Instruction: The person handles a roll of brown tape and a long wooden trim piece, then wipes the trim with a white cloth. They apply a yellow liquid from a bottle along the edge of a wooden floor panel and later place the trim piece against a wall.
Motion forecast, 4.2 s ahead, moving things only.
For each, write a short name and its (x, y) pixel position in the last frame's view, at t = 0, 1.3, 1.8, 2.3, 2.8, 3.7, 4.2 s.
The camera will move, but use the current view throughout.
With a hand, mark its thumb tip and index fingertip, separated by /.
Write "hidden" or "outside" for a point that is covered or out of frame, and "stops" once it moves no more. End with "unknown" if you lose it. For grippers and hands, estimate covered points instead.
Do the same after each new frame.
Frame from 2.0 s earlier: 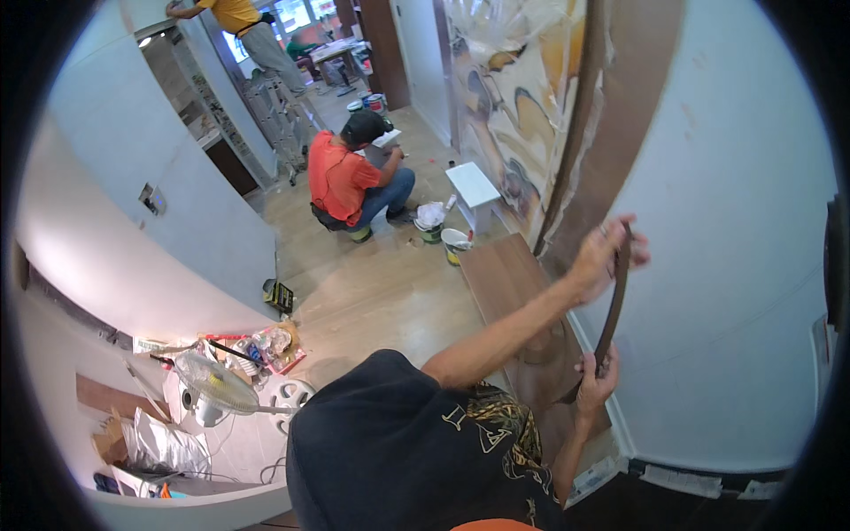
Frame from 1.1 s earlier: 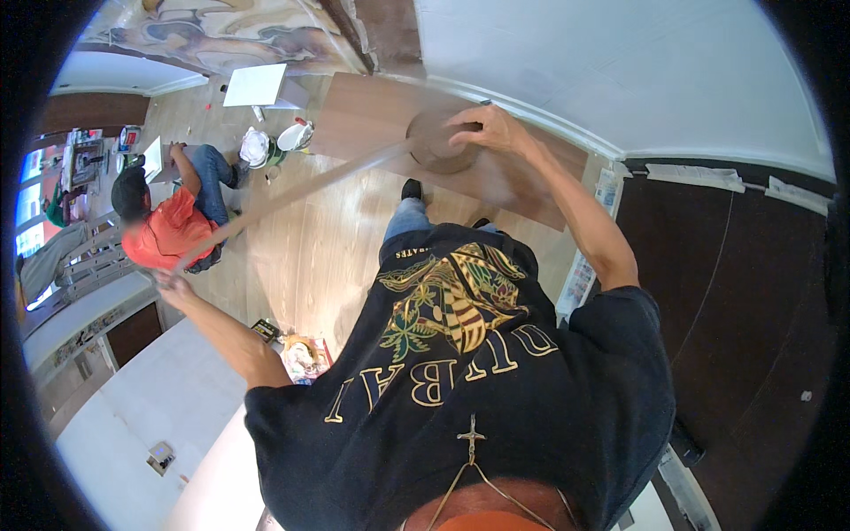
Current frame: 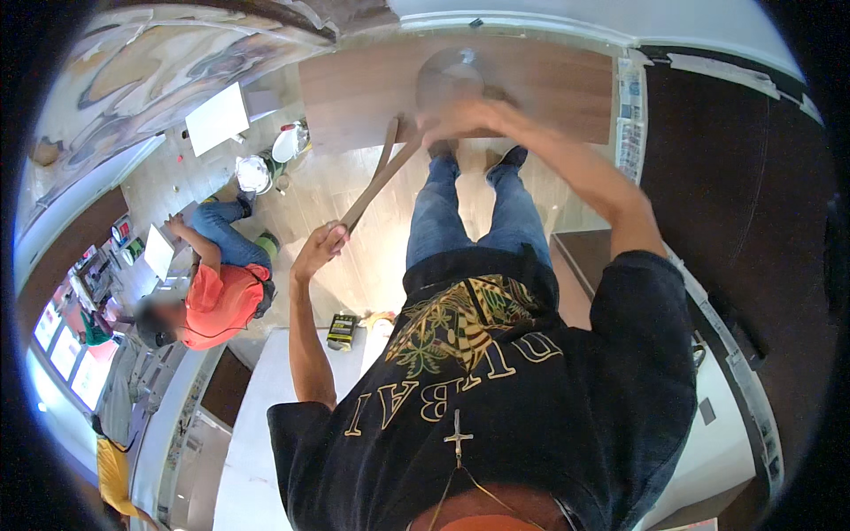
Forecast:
long brown wood-grain trim strip: (376, 186) (409, 143) (388, 157) (388, 207) (419, 211) (405, 200) (406, 209)
black-handled scissors: hidden hidden (644, 390) (641, 374) (620, 316) (435, 159) (426, 162)
left hand: (346, 224)/(349, 239) (398, 154)/(403, 163) (404, 140)/(399, 149) (410, 142)/(410, 146) (414, 171)/(418, 175) (392, 159)/(408, 161) (395, 164)/(407, 173)
right hand: (424, 149)/(422, 134) (413, 112)/(407, 103) (609, 310)/(612, 309) (638, 365)/(631, 373) (613, 313)/(616, 297) (424, 167)/(432, 171) (424, 169)/(434, 171)

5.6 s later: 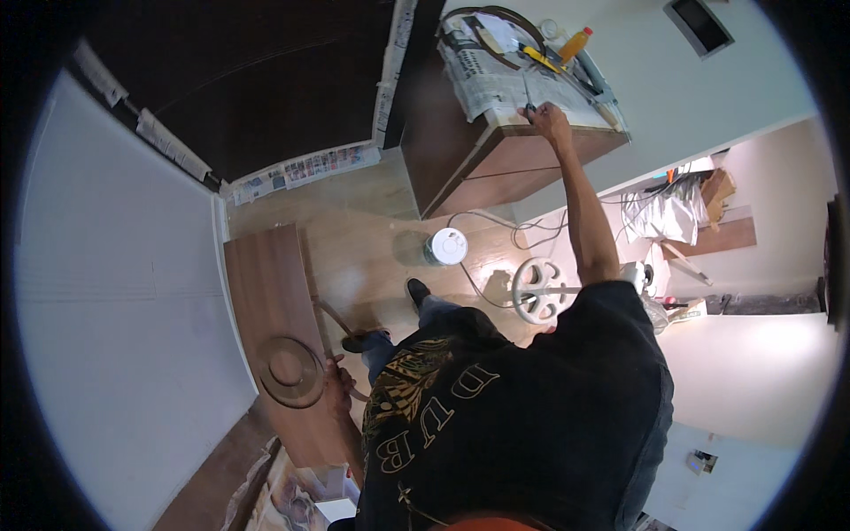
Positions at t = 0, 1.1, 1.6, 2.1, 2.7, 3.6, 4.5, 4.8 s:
long brown wood-grain trim strip: (348, 385) (460, 224) (544, 111) (580, 163) (594, 143) (582, 126) (563, 125) (563, 125)
left hand: (330, 361)/(343, 359) (63, 369)/(54, 353) (256, 227)/(256, 213) (411, 170)/(412, 164) (501, 95)/(497, 89) (503, 105)/(490, 99) (362, 392)/(364, 390) (347, 403)/(349, 401)
right hand: (521, 112)/(537, 116) (555, 205)/(548, 199) (634, 109)/(634, 105) (605, 87)/(603, 84) (601, 88)/(603, 79) (595, 90)/(600, 88) (396, 289)/(389, 285) (339, 302)/(339, 297)

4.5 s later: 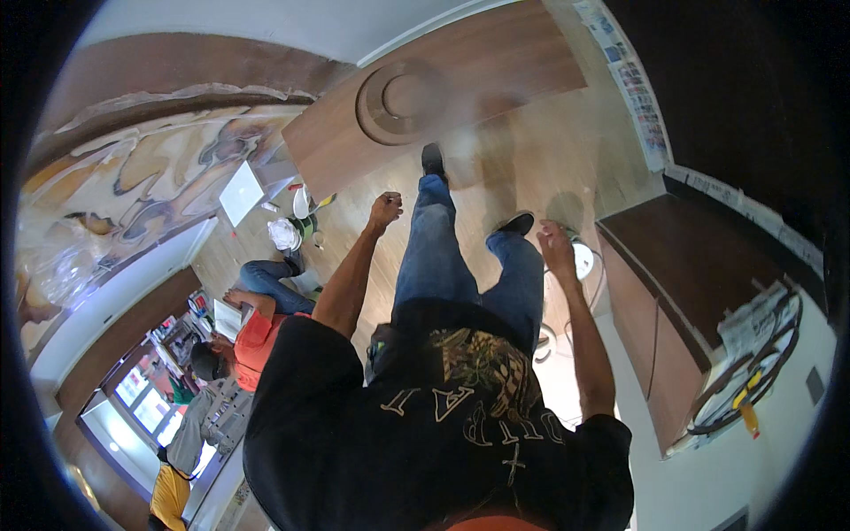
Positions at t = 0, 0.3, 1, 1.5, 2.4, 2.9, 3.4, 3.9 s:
roll of brown edge banding tape: (401, 101) (401, 101) (406, 97) (409, 95) (501, 236) (647, 394) (636, 474) (651, 503)
left hand: (399, 197)/(401, 197) (378, 174)/(380, 175) (370, 113)/(367, 113) (393, 96)/(387, 75) (473, 198)/(497, 173) (670, 352)/(706, 350) (661, 457)/(674, 471) (674, 487)/(683, 502)
right hand: (540, 233)/(543, 222) (504, 152)/(509, 150) (443, 127)/(458, 130) (421, 111)/(454, 108) (534, 258)/(545, 253) (632, 426)/(638, 403) (594, 491)/(604, 472) (630, 522)/(632, 513)

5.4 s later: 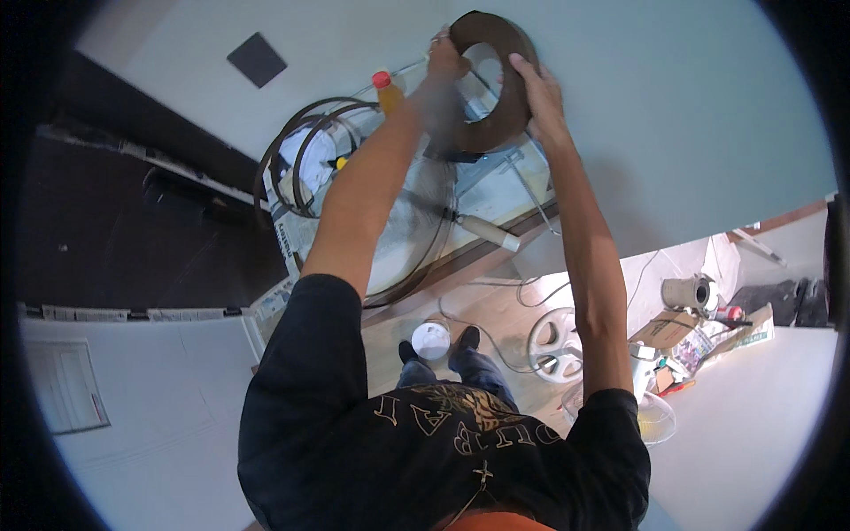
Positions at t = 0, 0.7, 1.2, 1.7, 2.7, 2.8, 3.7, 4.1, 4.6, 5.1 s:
long brown wood-grain trim strip: (428, 265) (428, 265) (428, 265) (453, 190) (509, 220) (511, 208) (427, 34) (248, 102) (222, 252) (214, 359)
left hand: (467, 58)/(445, 25) (377, 195)/(379, 174) (306, 296)/(308, 285) (305, 359)/(306, 348) (297, 344)/(300, 335) (296, 339)/(300, 330) (333, 333)/(339, 324) (322, 334)/(319, 317) (229, 347)/(227, 337) (236, 408)/(236, 397)
right hand: (514, 57)/(511, 57) (539, 146)/(564, 135) (363, 155)/(366, 135) (336, 94)/(349, 70) (473, 145)/(483, 137) (480, 139)/(490, 134) (424, 41)/(434, 42) (303, 30)/(311, 17) (40, 283)/(47, 258) (326, 140)/(314, 114)

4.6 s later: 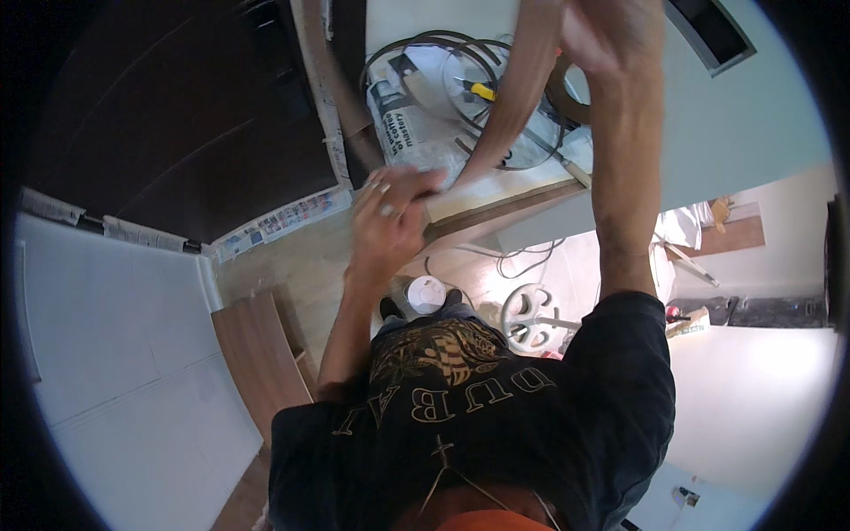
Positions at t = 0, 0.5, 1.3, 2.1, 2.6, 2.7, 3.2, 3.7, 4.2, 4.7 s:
long brown wood-grain trim strip: (518, 86) (206, 281) (322, 248) (325, 252) (273, 337) (274, 339) (300, 391) (258, 365) (307, 369) (231, 367)
white cloth: (425, 64) (419, 63) (451, 19) (348, 319) (316, 396) (310, 403) (332, 453) (323, 461) (217, 345) (313, 464)
left hand: (418, 196)/(429, 179) (276, 335)/(276, 319) (307, 293)/(316, 275) (374, 354)/(374, 346) (358, 427)/(368, 418) (361, 440)/(371, 431) (352, 472)/(357, 461) (361, 492)/(372, 480) (424, 513)/(433, 505) (369, 487)/(346, 481)

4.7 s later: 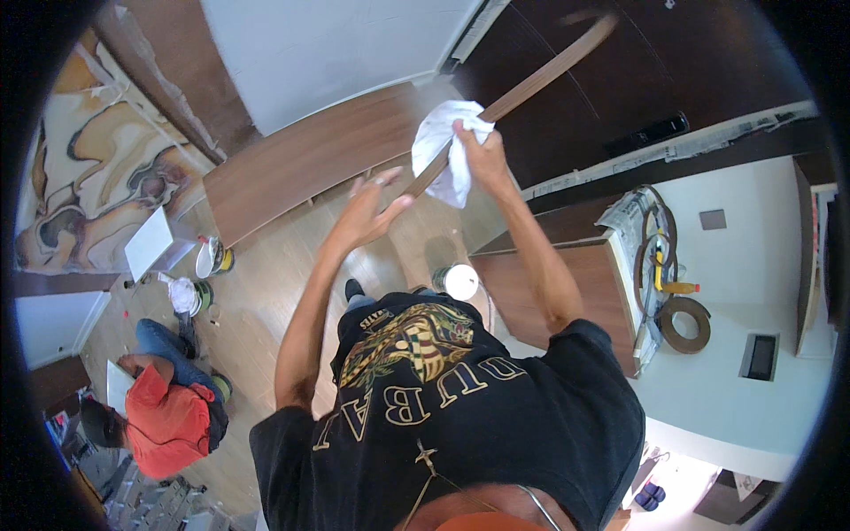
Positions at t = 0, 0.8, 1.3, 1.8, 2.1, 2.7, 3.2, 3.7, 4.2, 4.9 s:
long brown wood-grain trim strip: (518, 96) (452, 189) (477, 157) (493, 175) (504, 198) (364, 126) (415, 230) (470, 170) (513, 179) (496, 228)
white cloth: (446, 146) (515, 109) (575, 50) (628, 52) (657, 73) (421, 249) (465, 254) (500, 207) (465, 206) (569, 178)
left hand: (410, 207)/(394, 184) (396, 242)/(395, 271) (362, 283)/(361, 311) (344, 313)/(343, 337) (334, 312)/(334, 336) (409, 216)/(422, 208) (418, 221)/(418, 196) (431, 205)/(436, 221) (445, 230)/(443, 247) (426, 265)/(421, 284)
right hand: (465, 122)/(461, 124) (524, 107)/(520, 87) (582, 47)/(584, 29) (633, 45)/(637, 31) (661, 64)/(670, 61) (419, 234)/(413, 231) (450, 253)/(444, 243) (521, 196)/(501, 199) (473, 198)/(471, 195) (569, 180)/(576, 163)

